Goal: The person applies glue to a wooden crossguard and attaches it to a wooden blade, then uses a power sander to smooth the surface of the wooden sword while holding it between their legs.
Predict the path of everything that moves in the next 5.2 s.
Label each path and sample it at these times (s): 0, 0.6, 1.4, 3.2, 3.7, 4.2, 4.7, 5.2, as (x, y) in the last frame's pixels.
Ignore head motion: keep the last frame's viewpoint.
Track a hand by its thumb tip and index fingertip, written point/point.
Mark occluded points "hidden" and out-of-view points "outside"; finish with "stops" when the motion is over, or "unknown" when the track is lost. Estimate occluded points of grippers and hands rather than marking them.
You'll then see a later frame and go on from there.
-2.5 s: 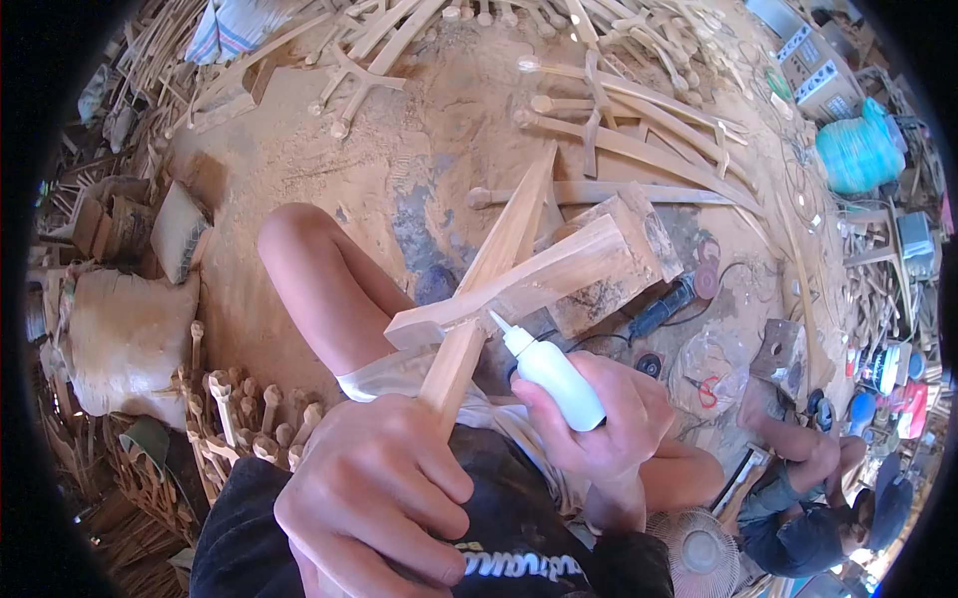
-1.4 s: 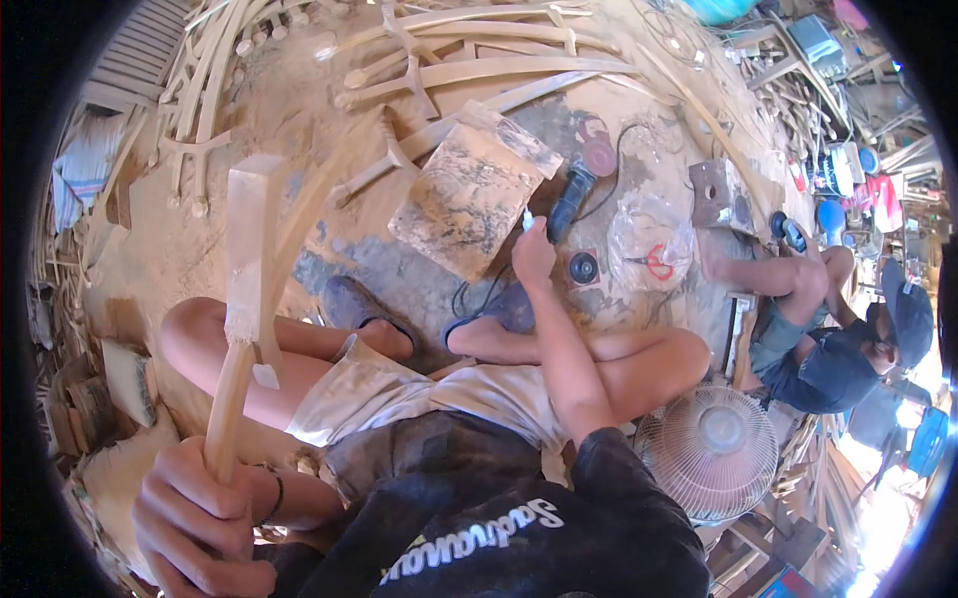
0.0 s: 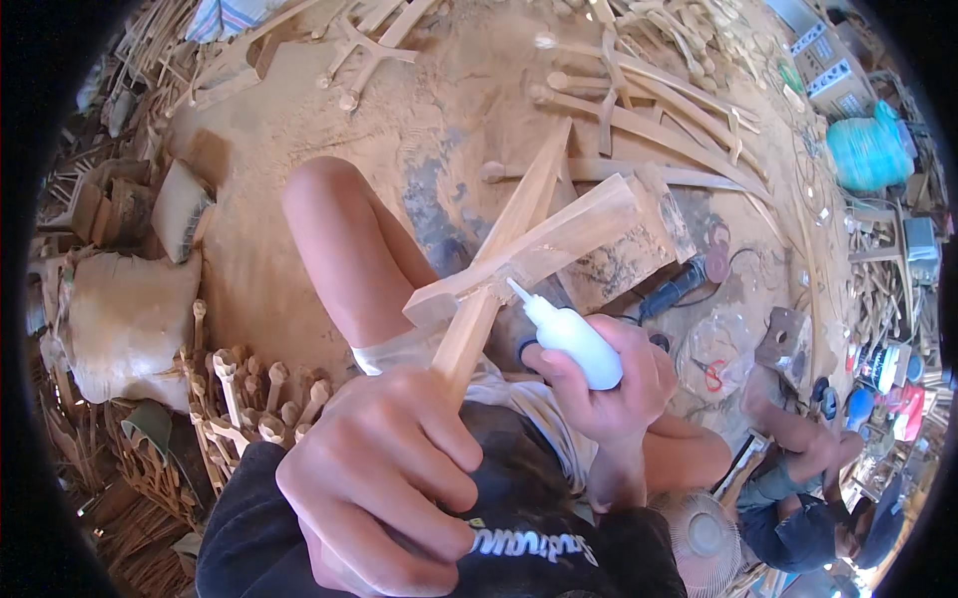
wooden sword with crossguard: (491, 272) (504, 272) (519, 271) hidden hidden hidden (596, 184) (636, 194)
white glue bottle: (573, 341) (575, 350) (601, 348) (634, 248) stops
right hand: (531, 354)/(580, 320) (532, 353)/(578, 329) (553, 351)/(598, 331) (642, 273)/(651, 268) (659, 246)/(660, 231) (671, 246)/(665, 237) (572, 206)/(583, 173) (483, 298)/(538, 156)

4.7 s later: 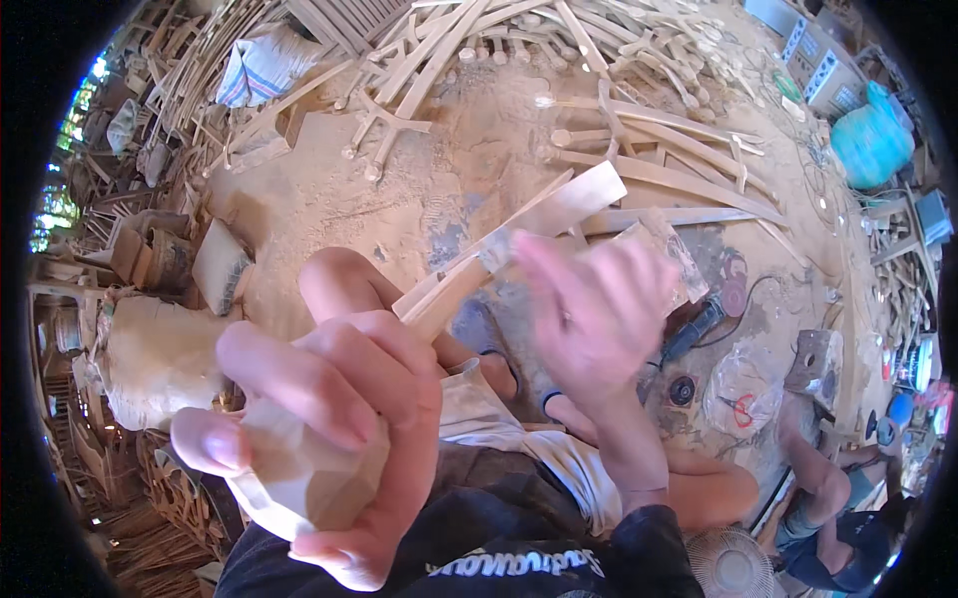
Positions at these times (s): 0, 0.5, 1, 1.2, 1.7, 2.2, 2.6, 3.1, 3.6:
wooden sword with crossguard: (482, 257) (477, 264) (524, 267) (514, 271) (521, 280) (494, 292) (490, 292) (500, 290) (506, 287)
white glue bottle: (641, 295) (641, 295) (641, 295) (641, 295) (636, 289) (575, 367) (560, 364) (577, 357) (579, 367)
left hand: (319, 563)/(198, 433) outside/(223, 471) outside/(255, 490) outside/(266, 506) outside/(281, 526) outside/(344, 552) outside/(336, 543) outside/(348, 550) outside/(327, 548)
right hand: (540, 265)/(538, 237) (467, 347)/(502, 227) (491, 355)/(524, 243) (696, 297)/(715, 271) (635, 295)/(648, 289) (534, 380)/(584, 351) (520, 372)/(566, 347) (530, 369)/(576, 344) (532, 378)/(578, 353)

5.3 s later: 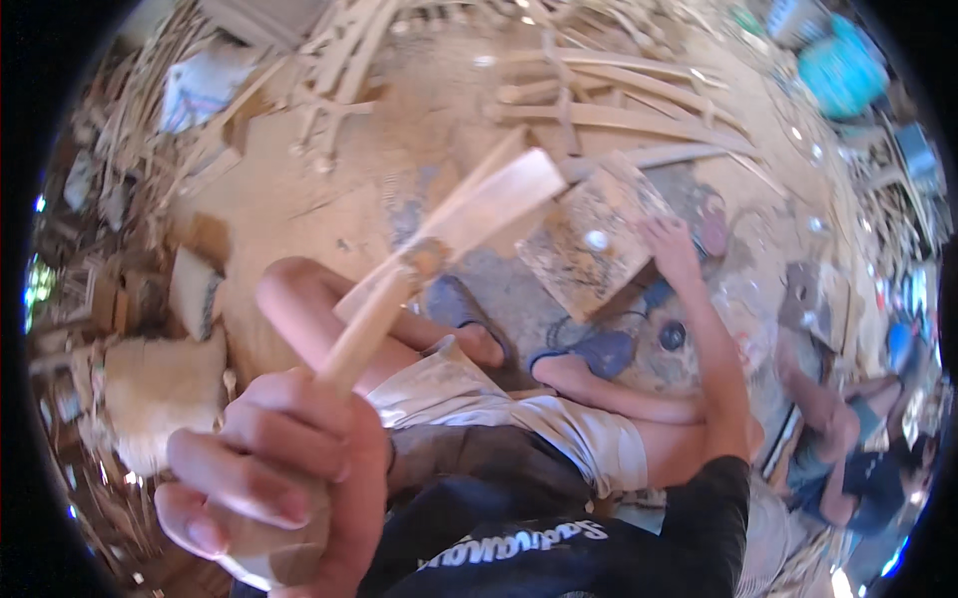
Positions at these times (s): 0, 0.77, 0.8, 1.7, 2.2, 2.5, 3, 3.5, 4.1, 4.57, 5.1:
wooden sword with crossguard: (422, 251) (276, 327) (282, 318) (310, 325) (339, 316) (350, 337) (569, 363) (580, 383) (547, 330) (530, 370) (542, 394)
left hand: outside/(217, 542) outside/(164, 511) outside/(162, 514) outside/(193, 515) outside/(221, 530) outside/(260, 560) (451, 252)/(442, 211) (498, 183)/(553, 185) (556, 132)/(596, 83) (548, 155)/(569, 97) (542, 204)/(551, 122)
right hand: (655, 246)/(641, 223) (660, 224)/(655, 216) (655, 218)/(651, 210) (422, 352)/(427, 217) (429, 377)/(451, 244) (589, 318)/(594, 275) (568, 474)/(560, 456) (591, 484)/(583, 460) (526, 384)/(517, 352) (521, 380)/(511, 372) (518, 383)/(515, 374)

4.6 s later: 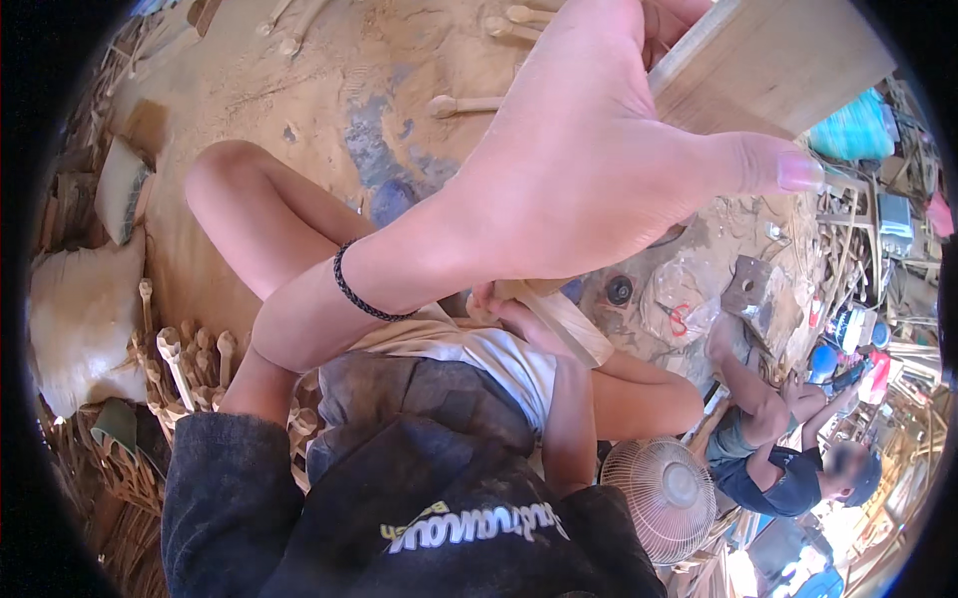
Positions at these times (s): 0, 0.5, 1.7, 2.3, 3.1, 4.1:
wooden sword with crossguard: (551, 296) (565, 326) (497, 255) (516, 277) (510, 248) (513, 156)
left hand: (818, 90)/(761, 42) (819, 127)/(762, 53) (487, 491)/outside (356, 564)/(300, 537) (584, 384)/(650, 170) (456, 40)/(448, 27)
right hand: (492, 306)/(483, 295) (490, 310)/(490, 299) (494, 289)/(500, 239) (499, 277)/(512, 243) (490, 285)/(490, 239) (495, 226)/(470, 230)

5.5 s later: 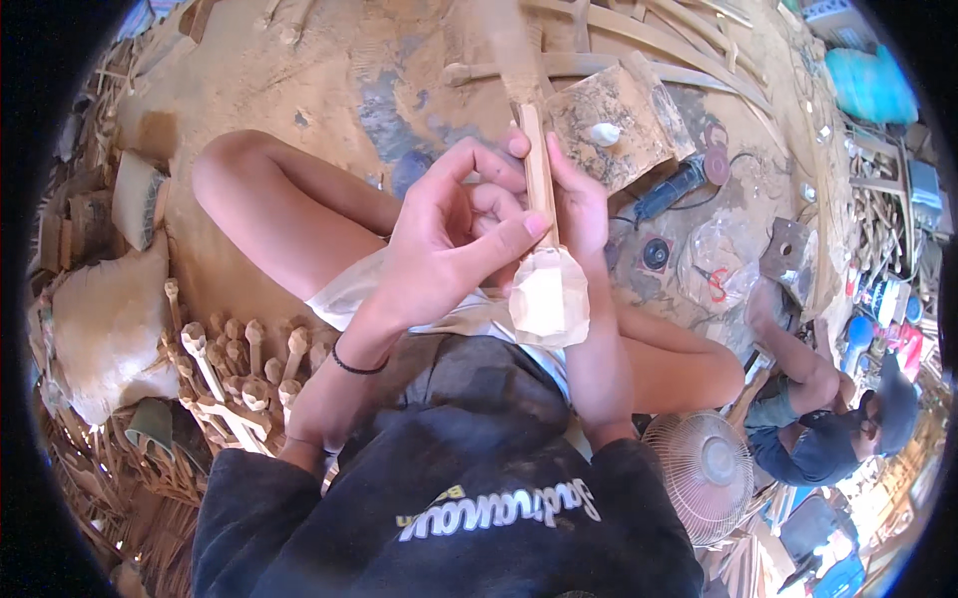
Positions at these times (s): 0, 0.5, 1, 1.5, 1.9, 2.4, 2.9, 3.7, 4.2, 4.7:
wooden sword with crossguard: (524, 97) (513, 97) (503, 102) (469, 121) (455, 135) outside (268, 23) outside hidden outside
white glue bottle: (602, 135) (602, 135) (602, 135) (602, 135) (602, 135) (607, 126) (695, 233) hidden hidden hidden
angle grinder with sanding disc: (675, 187) (675, 187) (675, 187) (675, 187) (675, 187) (675, 187) (675, 187) (656, 174) (722, 184) (686, 227)
left hand: (538, 220)/(518, 200) (554, 217)/(555, 206) (453, 170)/(464, 177) (433, 204)/(425, 191) (495, 326)/(497, 303) (306, 239)/(232, 219) (118, 133)/(99, 158) (75, 187)/(90, 138) unknown
right hand: (552, 128)/(519, 145) (548, 154)/(509, 164) (541, 155)/(506, 178) (496, 170)/(460, 199) (475, 187)/(449, 213) (603, 124)/(632, 119) (690, 223)/(691, 231) (621, 188)/(633, 202) (695, 213)/(691, 205) (730, 223)/(715, 194)

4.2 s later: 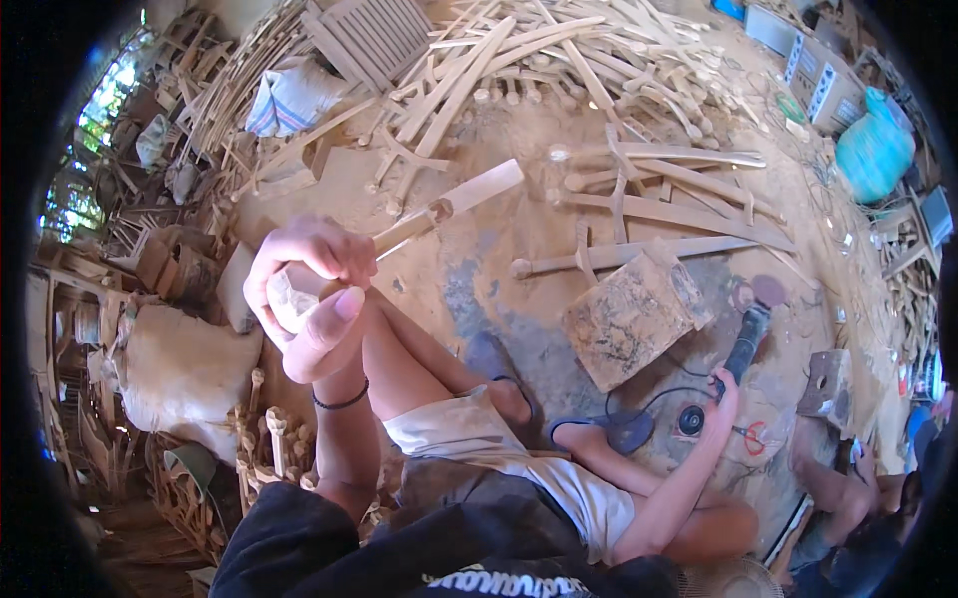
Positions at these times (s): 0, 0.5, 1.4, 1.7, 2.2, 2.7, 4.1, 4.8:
wooden sword with crossguard: (434, 212) (455, 196) (493, 270) (494, 273) (492, 277) (499, 280) (499, 276) (457, 264)
angle grinder with sanding disc: (747, 341) (703, 387) (589, 327) (574, 316) (577, 310) (575, 308) (598, 301) (574, 320)
left hand: (345, 306)/(325, 265) (399, 302)/(379, 266) (505, 434)/(508, 417) (508, 438)/(510, 418) (493, 453)/(504, 428) (492, 449)/(493, 422) (491, 452)/(481, 420) (470, 423)/(394, 378)
right hand: (721, 373)/(721, 367) (736, 375)/(729, 352) (550, 363)/(634, 306) (539, 353)/(618, 290) (545, 346)/(624, 283) (544, 351)/(625, 285) (566, 347)/(646, 279) (538, 358)/(624, 292)

